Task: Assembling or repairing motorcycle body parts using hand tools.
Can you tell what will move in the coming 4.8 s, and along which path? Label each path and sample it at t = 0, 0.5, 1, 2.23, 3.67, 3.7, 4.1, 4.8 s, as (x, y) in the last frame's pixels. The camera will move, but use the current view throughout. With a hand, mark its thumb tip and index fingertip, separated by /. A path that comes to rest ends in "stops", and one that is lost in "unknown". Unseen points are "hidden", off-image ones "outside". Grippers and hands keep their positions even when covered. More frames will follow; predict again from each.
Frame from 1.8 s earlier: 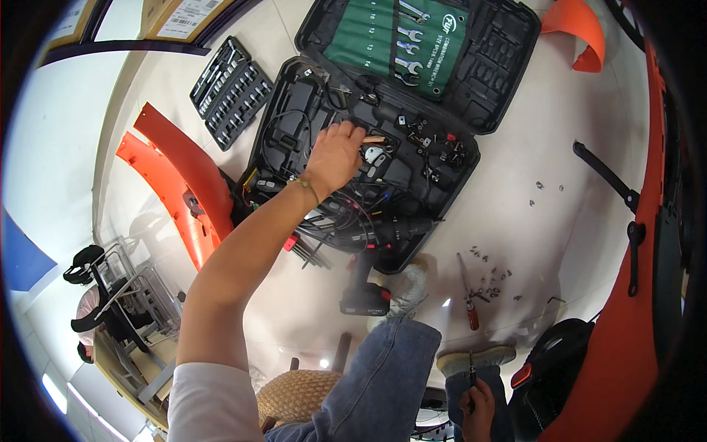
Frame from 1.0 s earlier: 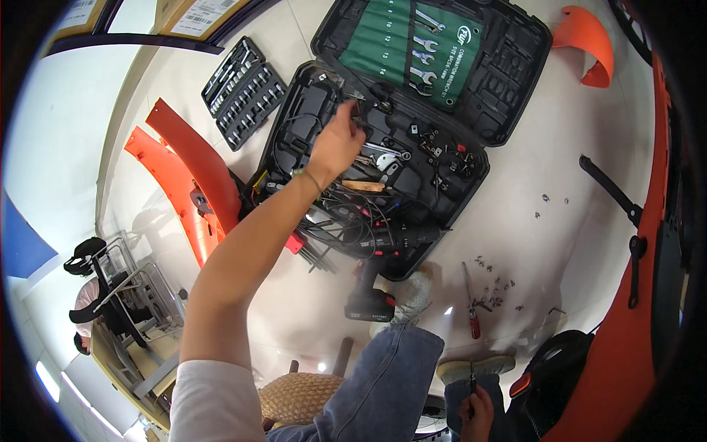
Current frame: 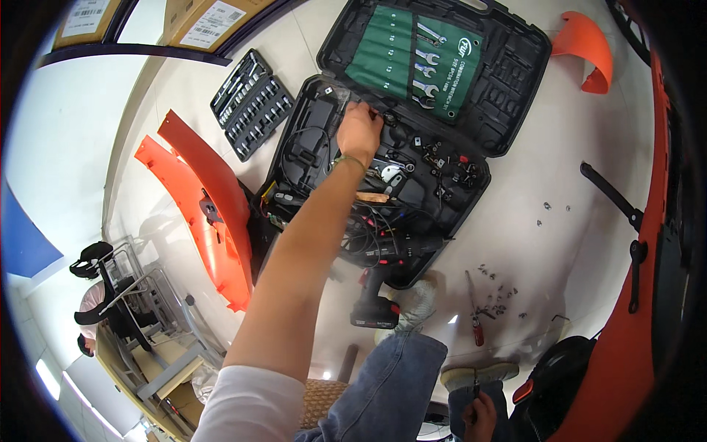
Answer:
black-handled socket driver: (476, 396) (476, 398) (477, 412) (470, 424) (467, 410) stops
metal hex bit socket: hidden (365, 113) (460, 308) (488, 391) (484, 388) (483, 388) (481, 389) hidden
small silver screw: hidden hidden hidden (507, 336) (507, 336) (507, 336) (501, 343) (490, 354)
left hand: (381, 118)/(374, 115) (363, 112)/(359, 113) (458, 297)/(462, 296) (489, 380)/(492, 378) (496, 350)/(492, 347) (497, 340)/(495, 336) (495, 333)/(504, 330) (488, 364)/(489, 360)
right hand: (479, 399)/(473, 394) (479, 400)/(473, 396) (468, 421)/(478, 403) (463, 434)/(471, 420) (470, 411)/(464, 405) (468, 411)/(463, 404) stops

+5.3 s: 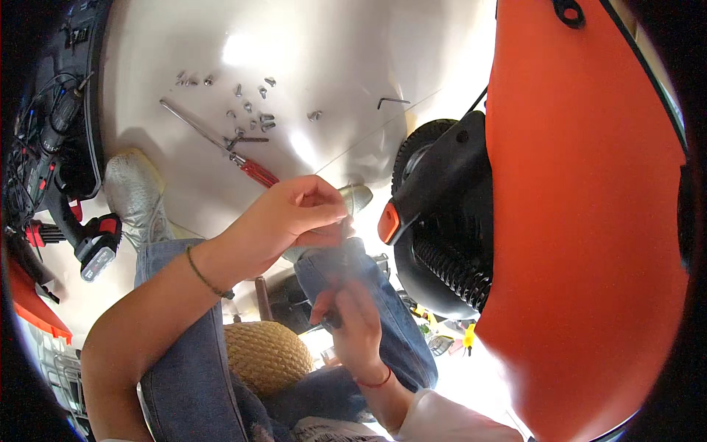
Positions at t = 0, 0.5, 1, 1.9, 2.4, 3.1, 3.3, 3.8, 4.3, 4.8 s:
black-handled socket driver: (338, 296) (336, 293) (342, 289) (345, 278) (351, 228) (360, 148) (371, 143) (369, 148) (387, 139) (401, 131)
metal hex bit socket: hidden (335, 240) (334, 236) (331, 225) hidden hidden hidden hidden (444, 135) (445, 132)
small silver screw: (347, 218) (335, 217) (333, 216) (380, 197) (407, 186) hidden hidden hidden (463, 136) (464, 134)
left hand: (340, 206)/(342, 207) (339, 199)/(339, 203) (336, 200)/(336, 202) (332, 195)/(333, 194) (406, 170)/(397, 172) (447, 136)/(446, 131) (455, 134)/(456, 132) (454, 138)/(451, 132) (364, 116)/(349, 134) (378, 155)/(363, 133)
right hand: (340, 295)/(329, 277) (339, 301)/(330, 282) (353, 293)/(331, 279) (342, 287)/(339, 268) (343, 246)/(336, 229) (393, 151)/(379, 131) (409, 149)/(392, 128) (407, 155)/(391, 131) (414, 141)/(399, 124) (428, 127)/(403, 116)

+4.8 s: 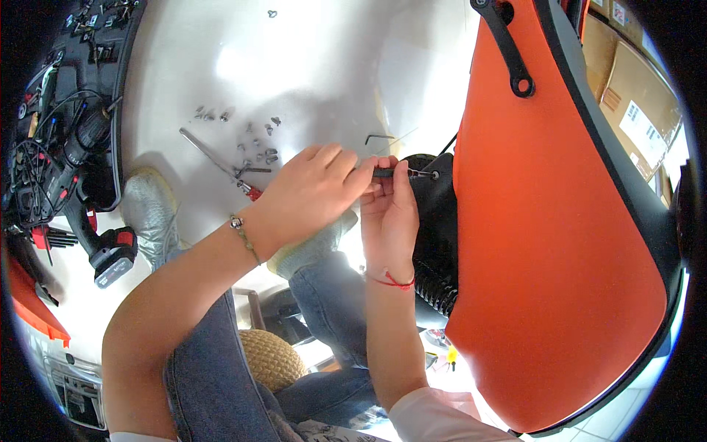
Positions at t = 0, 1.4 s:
left hand: (366, 192)/(354, 173) (360, 209)/(346, 186)

